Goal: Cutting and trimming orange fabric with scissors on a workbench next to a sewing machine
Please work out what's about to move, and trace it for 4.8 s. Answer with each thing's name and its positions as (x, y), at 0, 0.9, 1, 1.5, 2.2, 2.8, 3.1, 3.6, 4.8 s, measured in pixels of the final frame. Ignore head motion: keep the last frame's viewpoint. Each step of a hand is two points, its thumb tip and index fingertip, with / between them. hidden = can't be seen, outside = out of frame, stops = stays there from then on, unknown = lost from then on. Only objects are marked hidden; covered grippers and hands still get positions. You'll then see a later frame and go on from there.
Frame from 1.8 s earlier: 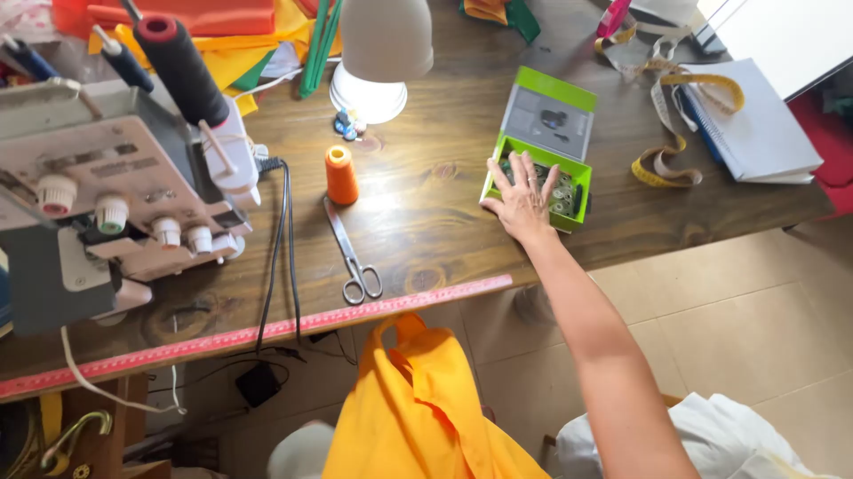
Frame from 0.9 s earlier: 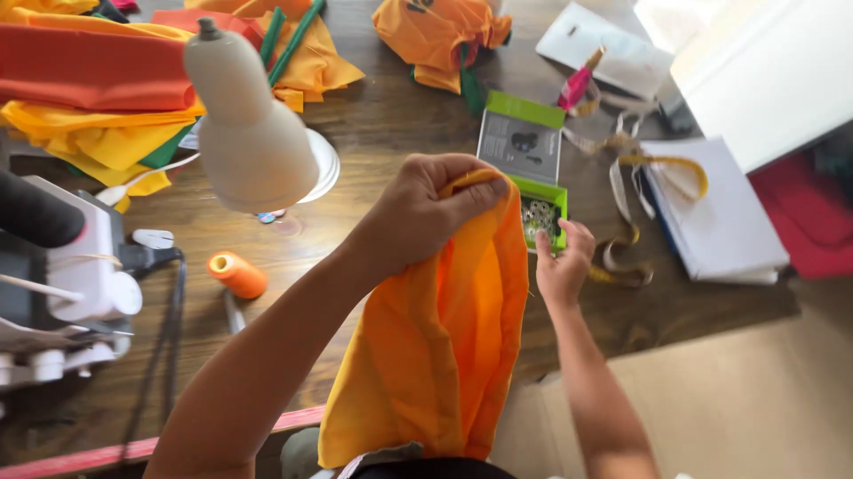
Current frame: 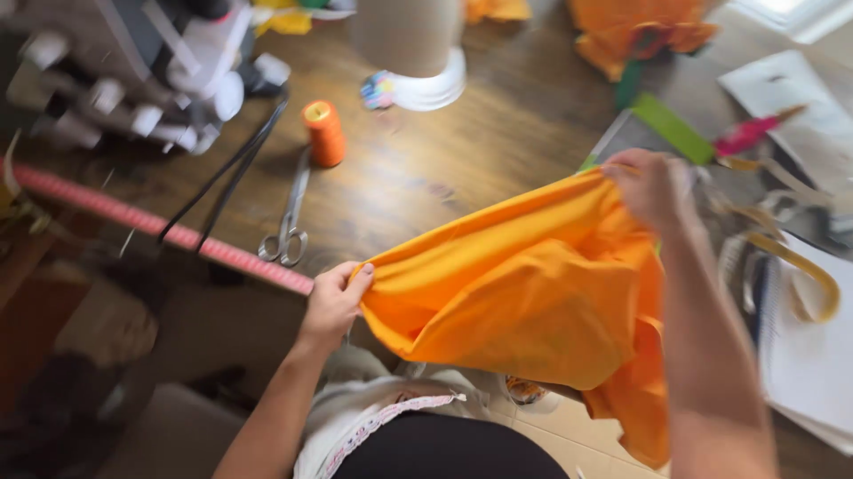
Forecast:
orange fabric garment: (533, 286) (480, 255) (477, 259) (477, 259) (503, 266) (509, 271) (510, 266) stops
metal scissors: (289, 220) (289, 220) (289, 220) (280, 233) (428, 290) (430, 274) (431, 266) (432, 265) (447, 275)
left hand: (371, 268)/(374, 276) (381, 258)/(367, 198) (356, 245)/(350, 203) (284, 248)/(272, 250) (416, 260)/(415, 264) (408, 202)/(410, 202) (400, 198)/(400, 201) (402, 196)/(402, 197) (402, 185)/(400, 195)
right hand: (607, 171)/(609, 168) (396, 259)/(399, 243) (348, 296)/(350, 282) (318, 319)/(316, 309) (403, 319)/(415, 304) (423, 309)/(444, 293) (423, 297)/(445, 278) (424, 296)/(442, 283) (428, 306)/(447, 295)

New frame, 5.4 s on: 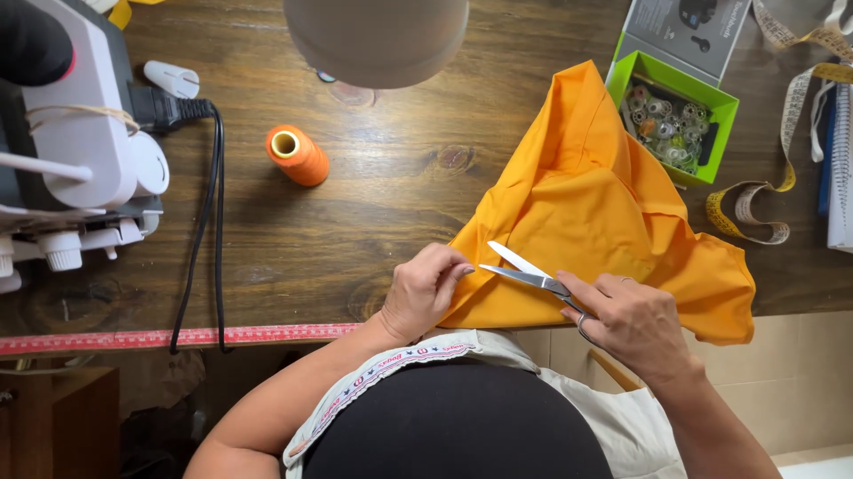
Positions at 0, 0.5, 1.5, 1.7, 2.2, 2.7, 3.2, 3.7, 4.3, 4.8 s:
orange fabric garment: (600, 220) (597, 221) (589, 222) (590, 222) (551, 229) (561, 239) (543, 243) (538, 236) stops
metal scissors: (546, 283) (535, 285) (512, 282) (514, 280) (570, 245) (485, 209) (423, 173) (461, 268) (504, 238) (504, 238)
left hand: (472, 266)/(469, 270) (479, 286)/(473, 285) (476, 305)/(473, 302) (479, 309)/(472, 305) (209, 383)/(206, 405) (402, 297)/(376, 248) (375, 303)/(363, 261) (372, 298)/(367, 258) (376, 283)/(379, 236) (369, 284)/(374, 229)
right hand: (570, 308)/(565, 277) (570, 300)/(552, 277) (539, 297)/(534, 272) (549, 293)/(539, 271) (535, 281)/(551, 264) (447, 238)/(468, 221) (424, 205)/(440, 184) (476, 293)/(482, 266) (382, 277)/(372, 269) (372, 263)/(372, 264)

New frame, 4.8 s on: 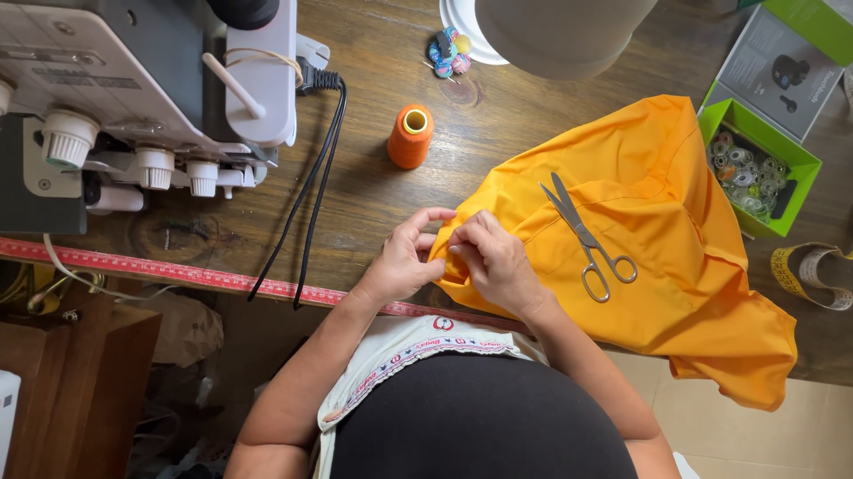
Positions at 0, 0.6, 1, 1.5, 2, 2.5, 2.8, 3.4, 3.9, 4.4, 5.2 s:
metal scissors: (586, 239) (576, 233) (544, 251) (490, 259) (505, 264) (500, 263) (503, 262) (495, 265) (495, 266) (504, 260) (491, 259)
left hand: (441, 266)/(455, 216) (440, 243)/(445, 236) (432, 232)/(421, 233) (433, 232)/(425, 232) (444, 243)/(444, 213) (442, 248)/(434, 211) (441, 248)/(435, 210) (442, 248)/(438, 211) (444, 249)/(439, 221) (454, 244)/(461, 235) (437, 223)/(428, 230)
right hand: (453, 244)/(453, 245) (573, 259)/(585, 239) (545, 275)/(539, 237) (489, 265)/(498, 267) (503, 272)/(495, 266) (490, 263)/(491, 268) (489, 264)/(490, 272) (482, 264)/(481, 274) (482, 263)/(478, 273) (489, 252)/(485, 265) (469, 261)/(475, 259)

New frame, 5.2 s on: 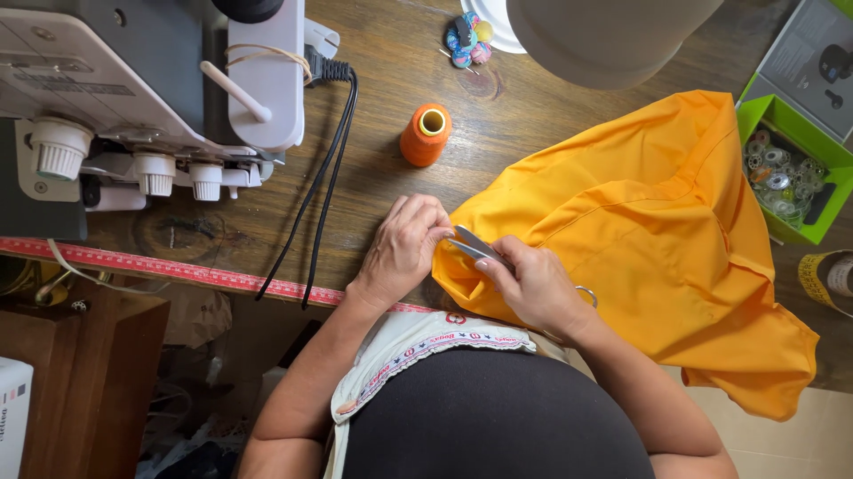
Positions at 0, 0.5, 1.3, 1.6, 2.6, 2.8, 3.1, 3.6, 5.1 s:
metal scissors: (507, 263) (506, 262) (528, 249) (510, 274) (504, 269) (502, 270) (503, 272) (503, 273) (508, 245)
left hand: (452, 226)/(442, 232) (455, 232)/(443, 239) (425, 216)/(419, 222) (457, 250)/(461, 248) (450, 237)/(459, 238) (453, 239)/(461, 240) (456, 240)/(463, 244) (457, 239)/(462, 247) (463, 254)/(459, 225)
right hand: (483, 264)/(490, 261) (479, 256)/(488, 256) (505, 252)/(505, 253) (496, 271)/(494, 281) (486, 265)/(484, 276) (484, 264)/(484, 279) (484, 265)/(487, 280) (485, 264)/(484, 279) (468, 236)/(474, 238)

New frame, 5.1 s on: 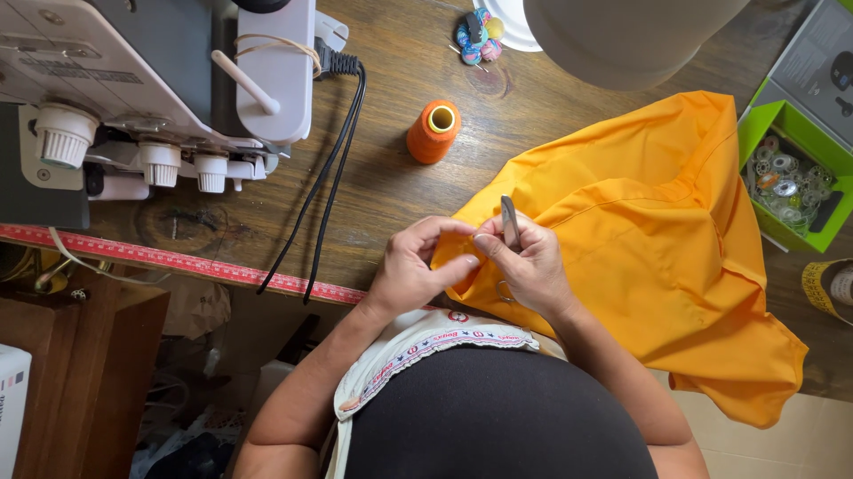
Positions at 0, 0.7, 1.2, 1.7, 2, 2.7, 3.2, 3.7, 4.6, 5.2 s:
metal scissors: (513, 246) (540, 268) (534, 286) (545, 255) (535, 272) (514, 261) (522, 259) (513, 264) (512, 271) (534, 275)
left hand: (468, 255)/(465, 225) (441, 231)/(438, 232) (437, 225)/(434, 231) (435, 223)/(432, 229) (433, 222)/(431, 229) (441, 224)/(434, 235) (439, 226)/(431, 236) (442, 231)/(433, 242) (348, 198)/(345, 224) (466, 260)/(474, 229)
right hand: (474, 237)/(479, 238) (544, 255)/(523, 251) (521, 302)/(518, 311) (557, 313)/(530, 257) (549, 306)/(540, 255) (535, 293)/(530, 252) (552, 295)/(542, 253) (540, 292)/(528, 253) (549, 294)/(536, 265) (528, 330)/(524, 281)

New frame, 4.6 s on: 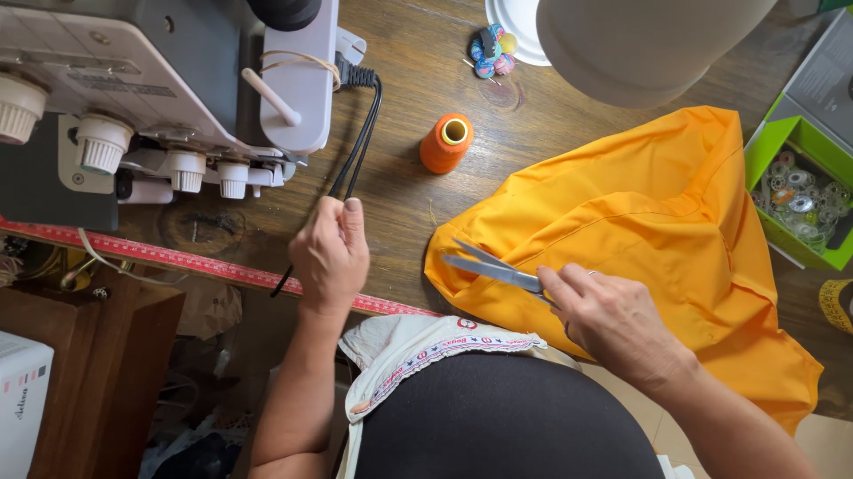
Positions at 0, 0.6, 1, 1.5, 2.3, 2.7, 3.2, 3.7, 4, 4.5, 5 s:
metal scissors: (520, 279) (542, 284) (549, 302) (546, 297) (581, 295) (543, 283) (548, 282) (591, 255) (552, 286) (553, 278) (560, 313)
left hand: (361, 204)/(357, 230) (475, 267)/(483, 237) (479, 268)/(486, 223) (479, 273)/(486, 222) (476, 271)/(481, 220) (479, 272)/(482, 218) (481, 273)/(483, 218) (470, 254)/(472, 217) (462, 250)/(462, 214) (462, 252)/(461, 219) (466, 253)/(461, 222)
right hand: (557, 304)/(545, 274) (536, 339)/(532, 290) (594, 362)/(545, 321) (594, 347)/(541, 314) (596, 371)/(565, 309) (570, 306)/(557, 276) (580, 292)/(560, 273) (577, 296)/(593, 273) (572, 302)/(566, 279) (580, 294)/(565, 270) (573, 368)/(559, 317)

